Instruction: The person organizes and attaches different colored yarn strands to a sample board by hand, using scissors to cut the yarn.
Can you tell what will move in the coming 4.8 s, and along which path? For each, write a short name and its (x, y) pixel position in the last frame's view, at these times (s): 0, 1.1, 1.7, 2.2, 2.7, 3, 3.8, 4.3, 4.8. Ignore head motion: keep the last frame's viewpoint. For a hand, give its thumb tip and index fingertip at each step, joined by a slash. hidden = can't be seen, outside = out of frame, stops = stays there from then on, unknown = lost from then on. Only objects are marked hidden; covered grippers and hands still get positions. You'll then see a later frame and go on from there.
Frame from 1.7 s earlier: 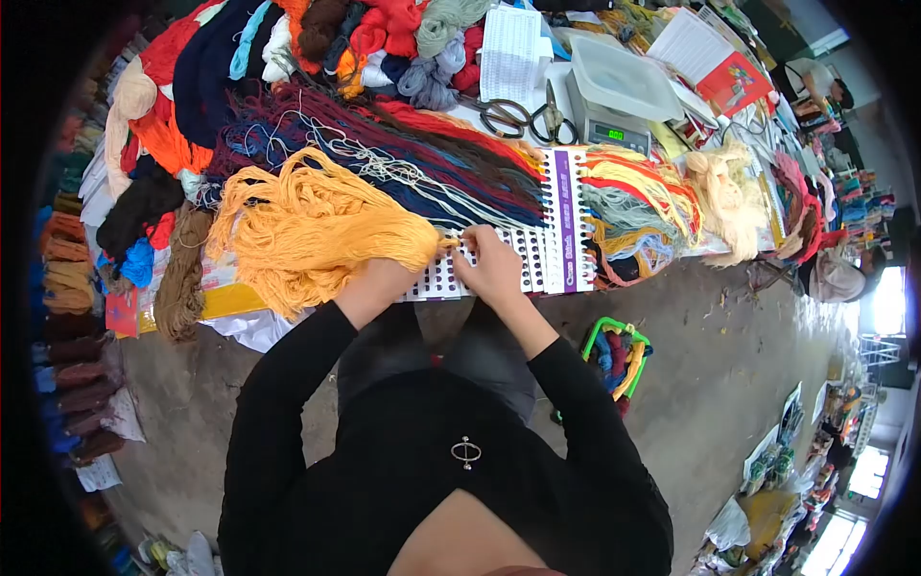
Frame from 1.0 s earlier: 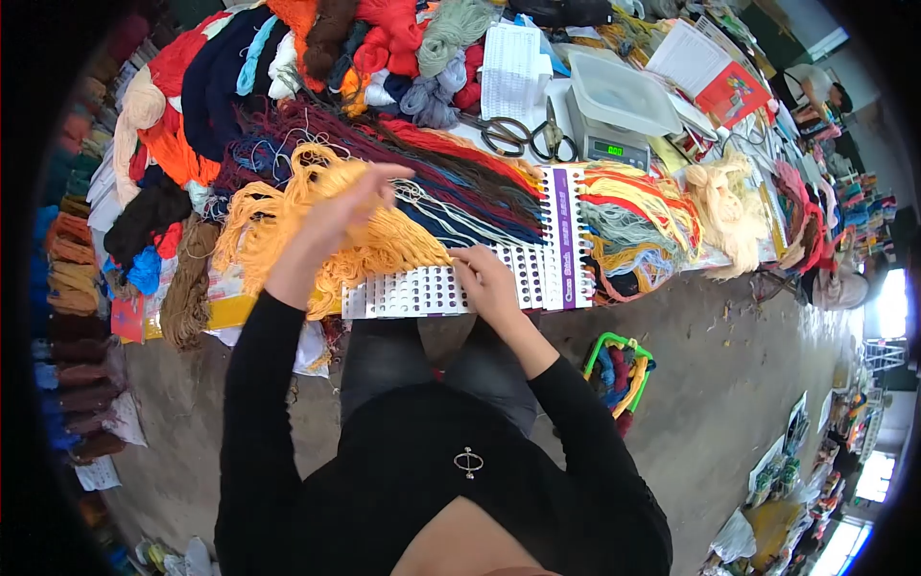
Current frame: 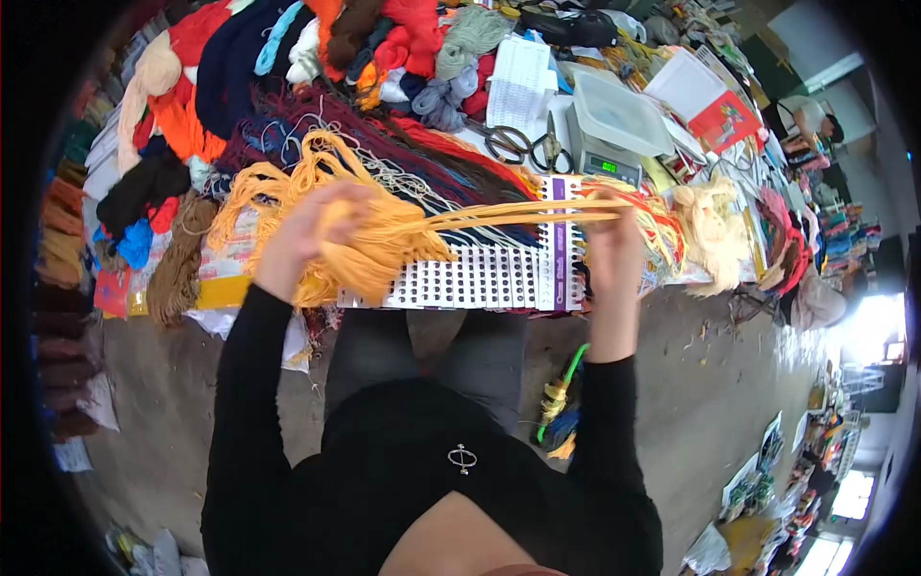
large yellow-orange yarn bundle: (360, 238) (352, 236) (335, 243) (351, 255) (357, 242) (361, 241) (354, 241) (351, 232) (362, 237)
thin bunch of yellow-orange yarn strands: (525, 212) (579, 259) (626, 183) (589, 258) (585, 262) (580, 262) (575, 267) (571, 268) (566, 269)
left hand: (338, 178)/(361, 191) (455, 244)/(460, 249) (407, 228)/(420, 233) (446, 259)/(458, 266) (467, 264)/(468, 266) (469, 256)/(470, 268) (432, 224)/(441, 239) (432, 216)/(435, 220) (455, 260)/(467, 249)
right hand: (629, 209)/(614, 196) (489, 247)/(488, 250) (804, 135)/(796, 137) (506, 239)/(506, 231) (480, 261)/(483, 260) (478, 262)/(479, 258) (475, 258)/(480, 250) (476, 258)/(480, 250) (487, 256)/(488, 247)

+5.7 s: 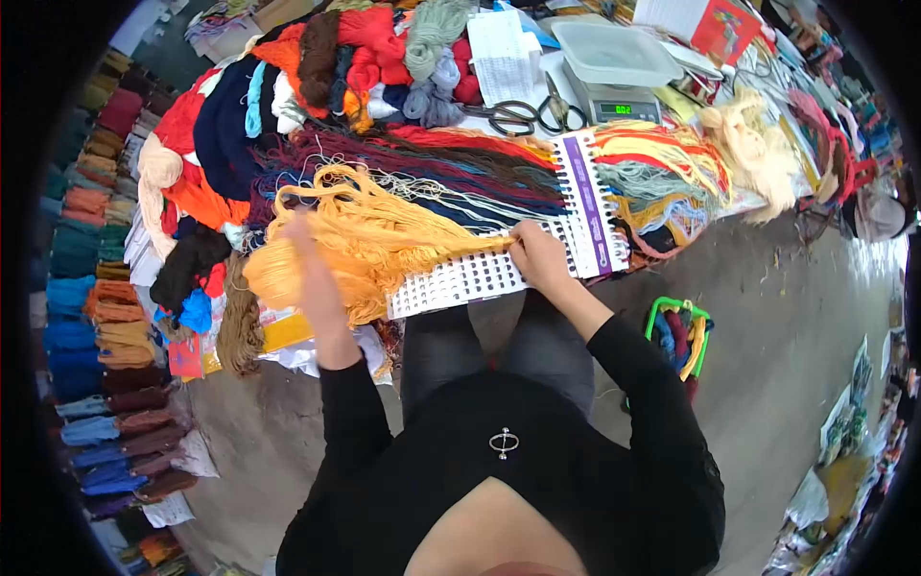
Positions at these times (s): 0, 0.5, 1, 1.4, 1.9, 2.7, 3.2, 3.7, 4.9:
large yellow-orange yarn bundle: (317, 262) (364, 253) (394, 250) (404, 249) (404, 244) (399, 245) (400, 243) (394, 246) (323, 219)
left hand: (317, 220)/(326, 208) (427, 243)/(427, 233) (466, 250)/(464, 241) (490, 247)/(489, 245) (493, 238)/(491, 244) (482, 256)/(485, 250) (495, 233)/(496, 230) (484, 236)/(484, 234) (326, 161)/(321, 160)

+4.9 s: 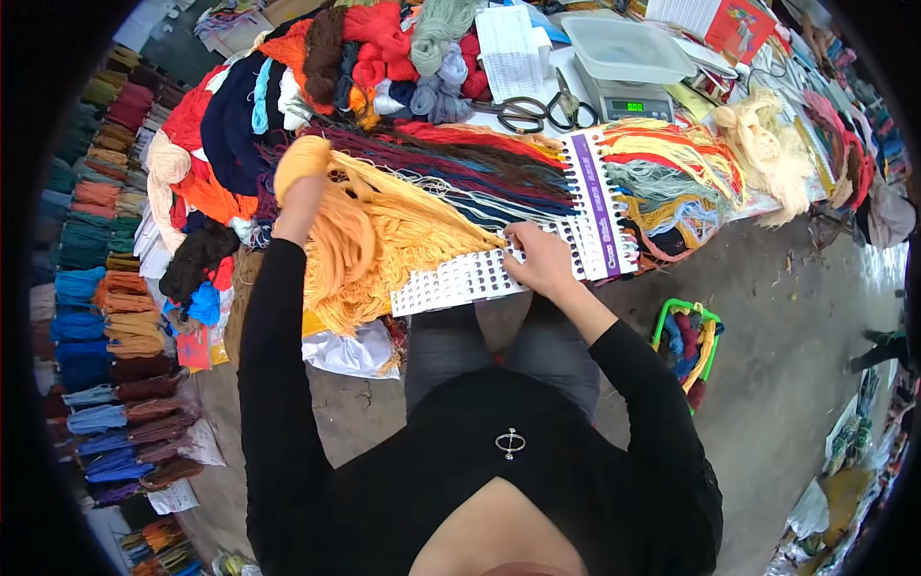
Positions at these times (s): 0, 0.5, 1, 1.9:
large yellow-orange yarn bundle: (328, 216) (393, 234) (397, 235) (309, 240)
left hand: (332, 158)/(327, 156) (404, 172)/(452, 172) (392, 171)/(452, 146) (178, 225)/(183, 205)
right hand: (511, 255)/(511, 233) (487, 236)/(485, 226) (467, 215)/(460, 213) (832, 138)/(821, 133)

